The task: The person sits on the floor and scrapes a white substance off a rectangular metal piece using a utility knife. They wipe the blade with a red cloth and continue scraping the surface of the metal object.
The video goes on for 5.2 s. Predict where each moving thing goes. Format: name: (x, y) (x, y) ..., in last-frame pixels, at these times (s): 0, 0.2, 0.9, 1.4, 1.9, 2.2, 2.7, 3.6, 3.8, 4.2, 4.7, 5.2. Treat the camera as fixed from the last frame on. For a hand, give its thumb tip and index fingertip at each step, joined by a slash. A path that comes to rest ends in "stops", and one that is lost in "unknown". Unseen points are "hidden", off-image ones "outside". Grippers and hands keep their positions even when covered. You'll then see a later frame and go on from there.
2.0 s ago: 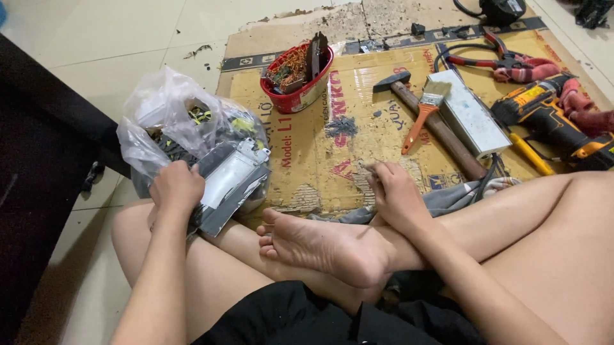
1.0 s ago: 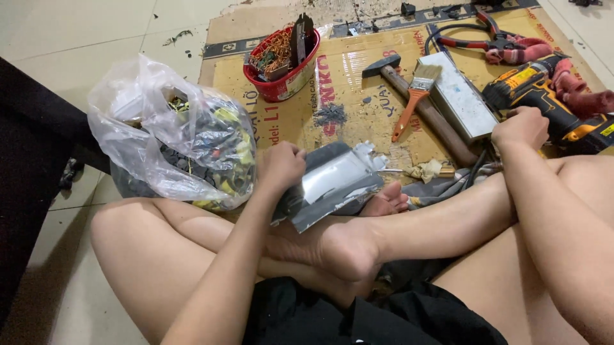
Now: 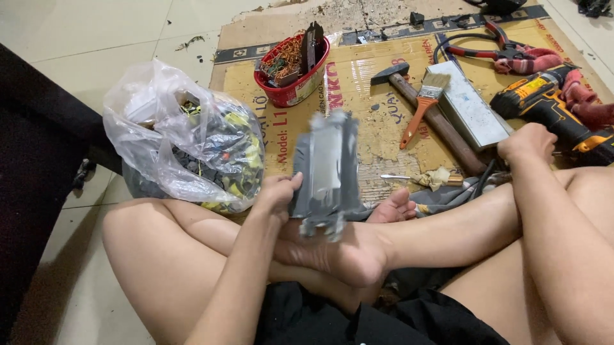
gray rectangular metal piece with white coating: (325, 172) (311, 153) (339, 161) (334, 166) (337, 172) (341, 171) (285, 146) (284, 150) stops
knife with yellow handle: hidden hidden hidden (383, 159) (380, 155) (378, 150) (366, 153) (339, 157) (339, 157) (343, 162) (357, 173) (359, 174)
left hand: (298, 175)/(302, 181) (318, 176)/(317, 177) (316, 174)/(282, 139) (314, 179)/(299, 153) (320, 191)/(300, 164) (327, 183)/(315, 167) (296, 174)/(281, 165) (297, 174)/(274, 172) stops
right hand: (510, 148)/(526, 145) (509, 144)/(528, 141) (456, 115)/(457, 109) (371, 155)/(384, 166) (368, 154)/(386, 168) (373, 152)/(383, 165) (353, 150)/(369, 166) (324, 157)/(346, 168) (325, 157)/(348, 169) (339, 170)/(350, 173) (361, 175)/(361, 173) (363, 179)/(364, 174)

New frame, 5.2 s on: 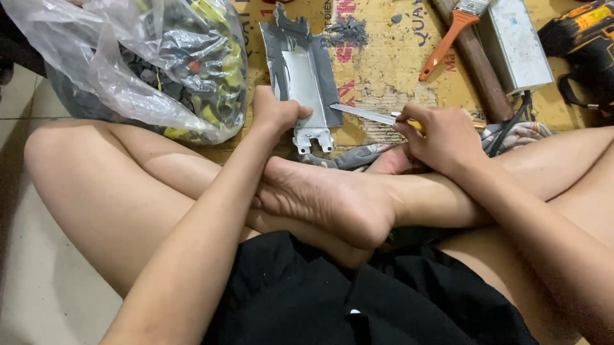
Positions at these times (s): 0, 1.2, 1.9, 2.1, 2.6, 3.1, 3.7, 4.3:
knife with yellow handle: (401, 122) (390, 142) (390, 123) (385, 115) (376, 106) (371, 95) (368, 85) (361, 76)
left hand: (313, 112)/(291, 105) (314, 113)/(292, 106) (318, 110)/(286, 111) stops
right hand: (403, 129)/(405, 123) (382, 142)/(389, 142) (384, 129)/(390, 126) (379, 122)/(387, 119) (375, 120)/(382, 114) (368, 113)/(376, 108) (364, 100)/(374, 99) (366, 90)/(375, 88)

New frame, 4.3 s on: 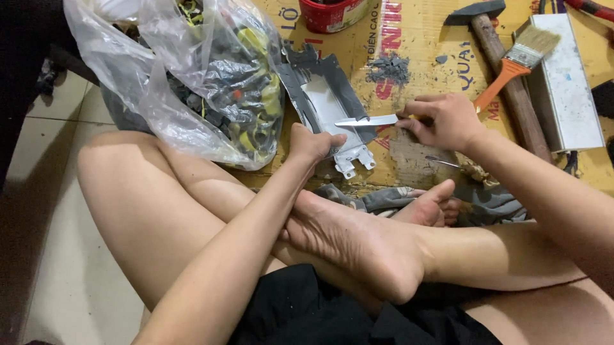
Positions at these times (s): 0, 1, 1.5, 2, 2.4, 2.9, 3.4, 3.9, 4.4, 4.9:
gray rectangular metal piece with white coating: (325, 106) (331, 108) (361, 123) (354, 128) (354, 125) (373, 137) stops
knife with yellow handle: (400, 119) (408, 85) (444, 129) (434, 133) (430, 147) (458, 151) (458, 151) (458, 151) (458, 151) (449, 140)
red striped cloth: outside outside outside outside outside outside outside (517, 178) (489, 168) (571, 138)
left hand: (352, 138)/(319, 134) (353, 146)/(320, 136) (360, 158)/(338, 143) (355, 159)/(329, 131) (354, 156)/(332, 138) (340, 133)/(311, 110) (338, 139)/(334, 125) (461, 180)/(457, 155) (481, 166)/(479, 113) (431, 150)/(429, 157)
right hand: (400, 122)/(409, 120) (408, 90)/(413, 87) (431, 123)/(430, 132) (410, 113)/(428, 134) (406, 126)/(429, 148) (569, 134)/(557, 128) outside (528, 148)/(524, 134) (486, 138)/(485, 117) (586, 129)/(574, 99)

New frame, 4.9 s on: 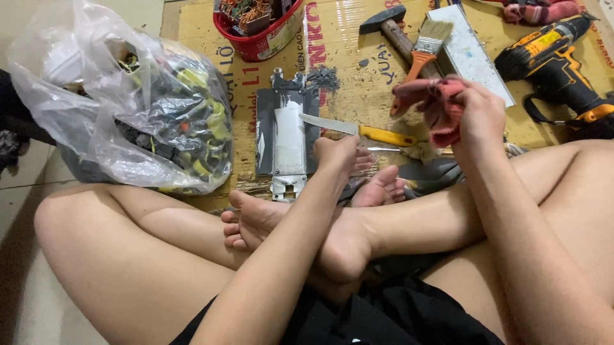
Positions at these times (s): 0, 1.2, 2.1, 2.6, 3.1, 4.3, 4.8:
knife with yellow handle: (358, 129) (354, 115) (356, 137) (348, 129) (361, 125) hidden (343, 135)
red striped cloth: (436, 105) (377, 122) (352, 148) (353, 141) (360, 139) (334, 106) (343, 126)
left hand: (356, 143)/(358, 150) (347, 97)/(342, 100) (324, 128)/(328, 147) (343, 123)/(341, 125) (355, 130)/(344, 120) (352, 134)/(338, 132) (357, 192)/(359, 158)
right hand: (461, 98)/(447, 77) (387, 69)/(376, 95) (357, 139)/(349, 139) (352, 122)/(347, 125) (359, 111)/(355, 117) (325, 125)/(334, 138) (339, 119)/(345, 137)

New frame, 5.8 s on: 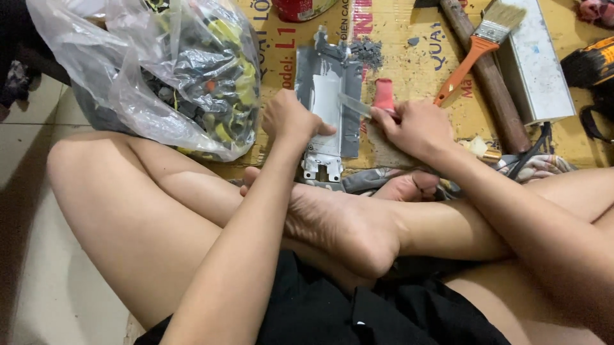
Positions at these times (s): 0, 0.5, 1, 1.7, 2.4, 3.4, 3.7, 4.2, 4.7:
knife with yellow handle: (398, 122) (408, 119) (404, 122) (404, 125) (407, 127) (413, 122) (415, 120) (410, 124) (412, 125)
left hand: (329, 133)/(301, 109) (333, 128)/(304, 104) (331, 127)/(302, 106) (328, 128)/(301, 109) (328, 129)/(304, 110) (334, 130)/(304, 106) (332, 107)/(307, 59) (363, 119)/(360, 111) (363, 121)/(358, 113)
right hand: (375, 113)/(400, 134) (378, 112)/(403, 128) (381, 118)/(407, 132) (385, 122)/(415, 134) (388, 127)/(416, 140) (390, 121)/(417, 135) (386, 120)/(415, 127) (390, 123)/(414, 133) (388, 123)/(416, 136)

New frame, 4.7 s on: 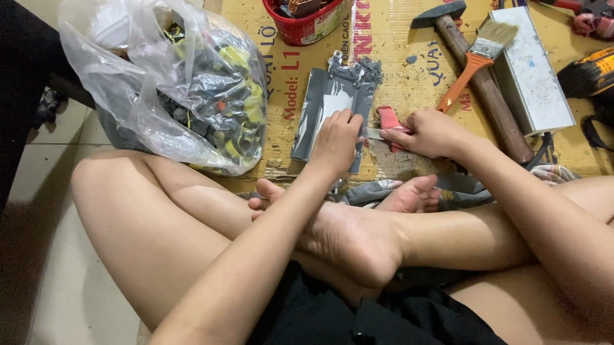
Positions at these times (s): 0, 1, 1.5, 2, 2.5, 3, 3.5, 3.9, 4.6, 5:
knife with yellow handle: (411, 137) (408, 135) (407, 136) (408, 136) (411, 136) (413, 124) (402, 128) (403, 142) stops
red striped cloth: (390, 123) (388, 123) (389, 124) (388, 124) (389, 119) (399, 103) (388, 109) (384, 125) (387, 127) (390, 126)
left hand: (363, 135)/(358, 127) (362, 129)/(359, 128) (359, 132)/(357, 133) (362, 129)/(360, 128) (352, 69)/(353, 68) (332, 134)/(296, 111) (341, 146)/(299, 112) (338, 148)/(297, 113) (339, 147)/(300, 112) (338, 142)/(303, 115)
right hand: (387, 136)/(416, 148) (384, 134)/(413, 148) (385, 135)/(411, 150) (385, 136)/(409, 149) (384, 130)/(414, 143) (393, 119)/(417, 133) (382, 126)/(408, 139) (381, 141)/(408, 152) (382, 142)/(412, 155) (386, 144)/(416, 157)

